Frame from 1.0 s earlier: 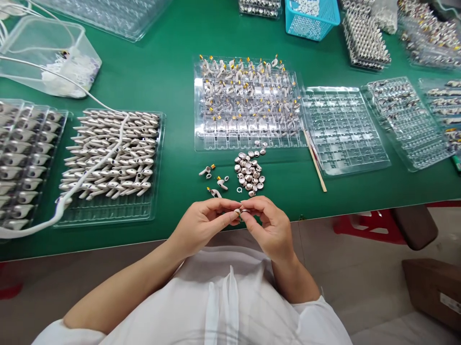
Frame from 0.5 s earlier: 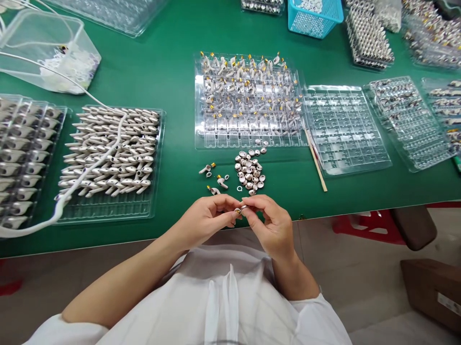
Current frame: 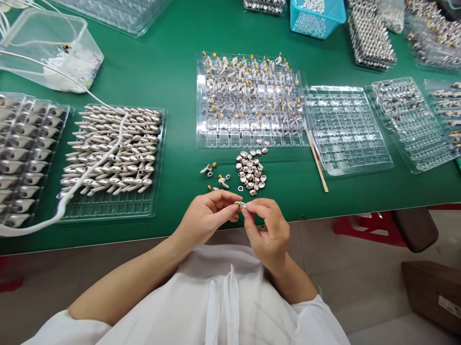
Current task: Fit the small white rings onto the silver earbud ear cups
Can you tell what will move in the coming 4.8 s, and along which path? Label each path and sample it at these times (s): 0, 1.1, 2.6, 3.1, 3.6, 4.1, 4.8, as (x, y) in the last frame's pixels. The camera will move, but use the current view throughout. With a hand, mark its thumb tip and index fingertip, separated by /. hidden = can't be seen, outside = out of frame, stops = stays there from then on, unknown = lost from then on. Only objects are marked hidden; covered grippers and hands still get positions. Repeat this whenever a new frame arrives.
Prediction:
right hand: (248, 214)/(245, 209) (250, 217)/(246, 213) (245, 220)/(238, 216) (239, 223)/(232, 219) (242, 218)/(237, 214) (243, 214)/(241, 206) (240, 216)/(239, 210)

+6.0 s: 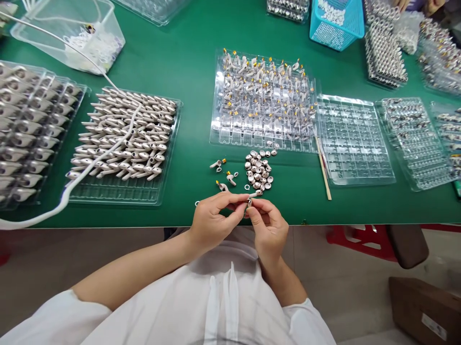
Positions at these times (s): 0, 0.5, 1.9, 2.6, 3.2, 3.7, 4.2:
silver earbud with stem: (251, 200) (253, 200) (248, 213) (247, 215) (246, 217) (244, 216) (242, 217)
left hand: (245, 203)/(250, 198) (244, 205)/(255, 199) (243, 215)/(248, 214) (238, 216)/(247, 216) (238, 221)/(247, 219) (235, 219)/(245, 218) (234, 219)/(243, 218)
right hand: (251, 209)/(251, 204) (254, 208)/(254, 201) (251, 217)/(250, 209) (249, 219)/(248, 212) (250, 220)/(248, 212) (246, 221)/(246, 212) (243, 221)/(245, 213)

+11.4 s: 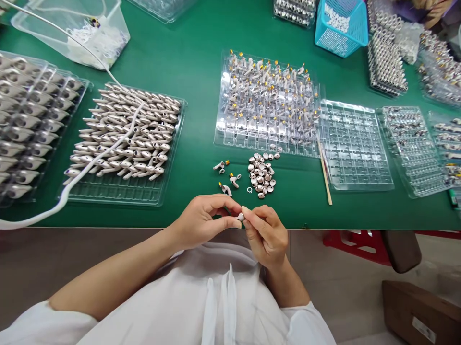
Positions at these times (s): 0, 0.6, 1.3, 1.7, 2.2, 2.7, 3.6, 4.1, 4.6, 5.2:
silver earbud with stem: (241, 217) (241, 218) (241, 223) (242, 221) (244, 223) (245, 225) (248, 223) (250, 227) (249, 224) (253, 218)
left hand: (242, 220)/(242, 217) (242, 226)/(239, 218) (242, 225)/(242, 222) (243, 225)/(242, 221) (244, 228)/(243, 223) (244, 228)/(241, 224) (247, 232)/(252, 211) (247, 232)/(255, 217) (243, 227)/(252, 215) (248, 224)/(255, 206)
right hand: (248, 223)/(244, 209) (246, 225)/(242, 209) (244, 233)/(244, 215) (245, 229)/(242, 210) (248, 229)/(245, 213) (248, 232)/(245, 214) (252, 230)/(248, 216) (252, 235)/(246, 221) (251, 233)/(249, 217) (254, 226)/(249, 212)

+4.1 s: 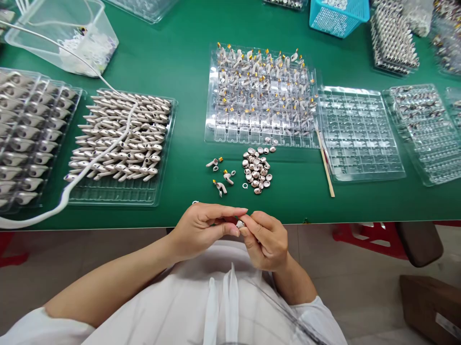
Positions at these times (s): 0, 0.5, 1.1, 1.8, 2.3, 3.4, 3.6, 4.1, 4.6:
silver earbud with stem: (240, 223) (239, 220) (243, 215) (240, 220) (235, 212) (309, 196) (305, 188) stops
left hand: (240, 228)/(248, 213) (237, 223)/(246, 211) (241, 220)/(249, 202) (238, 224)/(249, 213) (236, 219)/(243, 207) (219, 193)/(221, 186) (216, 181)/(224, 175) (211, 186)/(216, 181) (192, 199)/(196, 191)
right hand: (245, 231)/(237, 218) (244, 230)/(240, 213) (248, 222)/(241, 208) (246, 228)/(238, 214) (241, 220)/(233, 208) (310, 197)/(310, 189) (309, 198)/(316, 184) (278, 200)/(272, 193) (277, 176)/(274, 169)

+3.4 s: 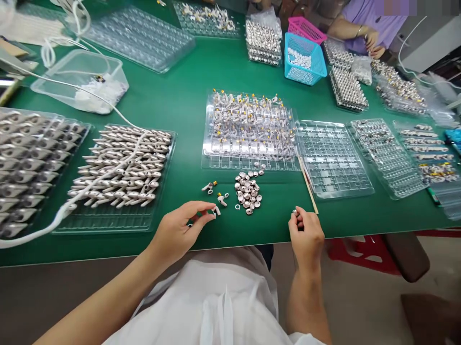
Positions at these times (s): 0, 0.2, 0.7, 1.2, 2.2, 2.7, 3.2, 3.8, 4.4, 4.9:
silver earbud ear cup: hidden hidden hidden hidden hidden hidden hidden (152, 228) (63, 209) (65, 213)
left hand: (213, 215)/(214, 208) (211, 204)/(218, 198) (206, 209)/(210, 203) (188, 222)/(192, 214) (193, 225)/(201, 221) (216, 228)/(221, 222) (223, 225)/(228, 207) (143, 235)/(151, 229) (60, 218)/(68, 216) (71, 215)/(64, 213)
right hand: (296, 214)/(295, 207) (295, 215)/(300, 202) (267, 219)/(262, 212) (265, 196)/(262, 190) (252, 185)/(249, 184) (256, 183)/(256, 182) (252, 196)/(248, 191) (190, 244)/(170, 233) (209, 237)/(189, 235) (234, 224)/(223, 218)

